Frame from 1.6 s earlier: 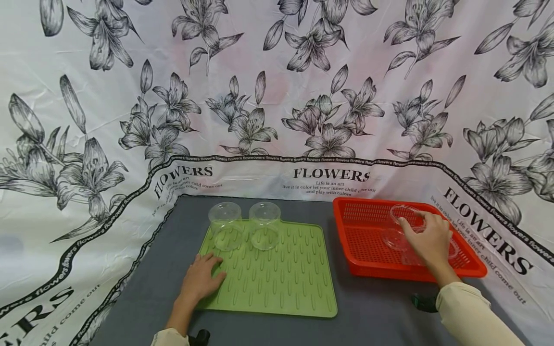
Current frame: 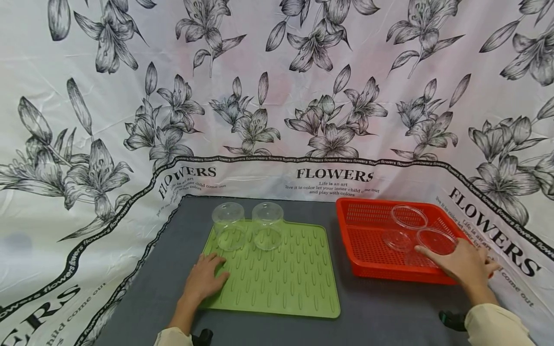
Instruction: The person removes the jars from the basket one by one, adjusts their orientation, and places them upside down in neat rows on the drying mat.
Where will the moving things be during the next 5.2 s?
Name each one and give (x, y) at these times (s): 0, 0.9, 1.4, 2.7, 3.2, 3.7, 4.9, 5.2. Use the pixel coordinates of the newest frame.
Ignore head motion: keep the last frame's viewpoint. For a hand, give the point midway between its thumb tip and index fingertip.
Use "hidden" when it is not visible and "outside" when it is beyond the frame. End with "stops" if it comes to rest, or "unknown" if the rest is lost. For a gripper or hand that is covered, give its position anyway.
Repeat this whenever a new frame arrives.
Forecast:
clear plastic jar: (429, 250) (438, 240) (438, 234) (368, 215) (336, 228) (316, 240) (301, 242) (301, 240)
left hand: (232, 265) (231, 265) (231, 265) (261, 233) (290, 229) (304, 233) (295, 235) (295, 234)
right hand: (440, 245) (451, 227) (449, 219) (376, 200) (340, 211) (317, 228) (310, 237) (310, 238)

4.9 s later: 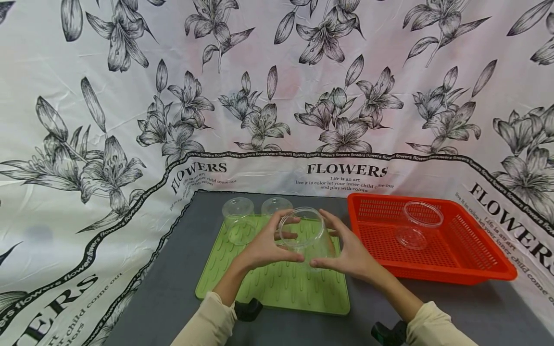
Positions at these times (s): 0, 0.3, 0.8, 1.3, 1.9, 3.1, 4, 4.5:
left hand: (303, 231) (303, 230) (302, 230) (300, 226) (310, 234) (311, 239) (307, 238) (293, 234)
right hand: (318, 234) (319, 235) (318, 236) (318, 236) (314, 244) (313, 248) (314, 248) (328, 233)

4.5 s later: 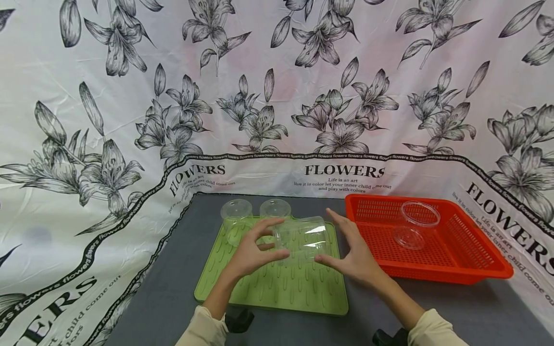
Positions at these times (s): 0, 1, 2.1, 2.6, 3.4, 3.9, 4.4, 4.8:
clear plastic jar: (300, 239) (298, 231) (303, 230) (314, 227) (320, 229) (316, 226) stops
left hand: (290, 235) (285, 227) (284, 227) (266, 235) (254, 257) (252, 264) stops
right hand: (324, 234) (323, 226) (326, 222) (335, 220) (327, 218) (322, 215) stops

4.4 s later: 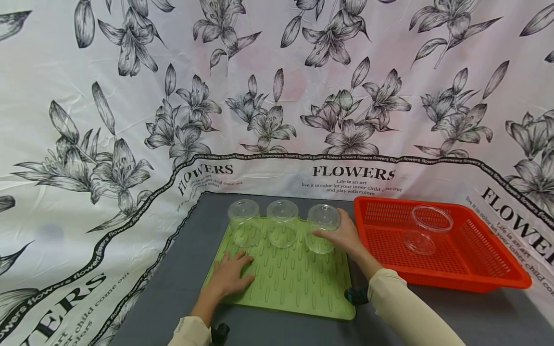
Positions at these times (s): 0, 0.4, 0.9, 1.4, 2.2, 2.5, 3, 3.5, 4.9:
right hand: (329, 218) (329, 217) (330, 216) (342, 201) (408, 197) (427, 204) (438, 219) (439, 221) (438, 207)

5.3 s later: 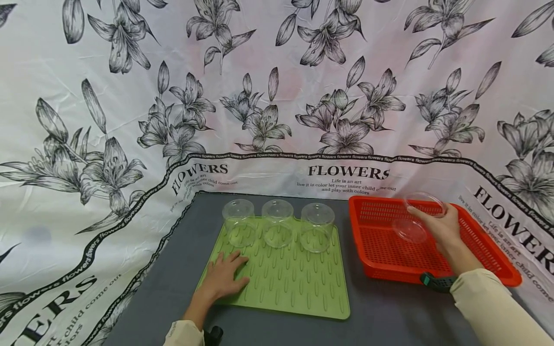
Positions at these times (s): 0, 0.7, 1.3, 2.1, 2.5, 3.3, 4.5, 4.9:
clear plastic jar: (418, 216) (403, 206) (379, 201) (347, 215) (331, 228) (310, 250) (303, 252) (305, 253)
left hand: (253, 266) (251, 257) (255, 247) (276, 238) (294, 234) (310, 239) (296, 239) (296, 239)
right hand: (426, 202) (416, 193) (393, 185) (358, 197) (340, 212) (318, 236) (315, 245) (315, 247)

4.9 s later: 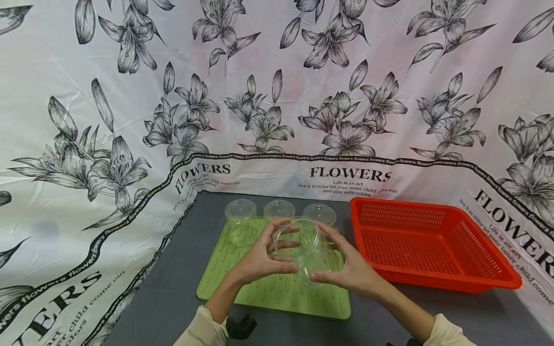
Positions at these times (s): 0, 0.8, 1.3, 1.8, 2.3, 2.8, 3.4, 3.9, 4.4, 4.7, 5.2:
left hand: (299, 239) (294, 236) (304, 244) (308, 250) (304, 250) (292, 243) (286, 236) (287, 236) (288, 236) (299, 244) (308, 252)
right hand: (317, 246) (315, 248) (310, 257) (310, 263) (309, 261) (322, 247) (329, 240) (327, 238) (327, 239) (322, 244) (317, 248)

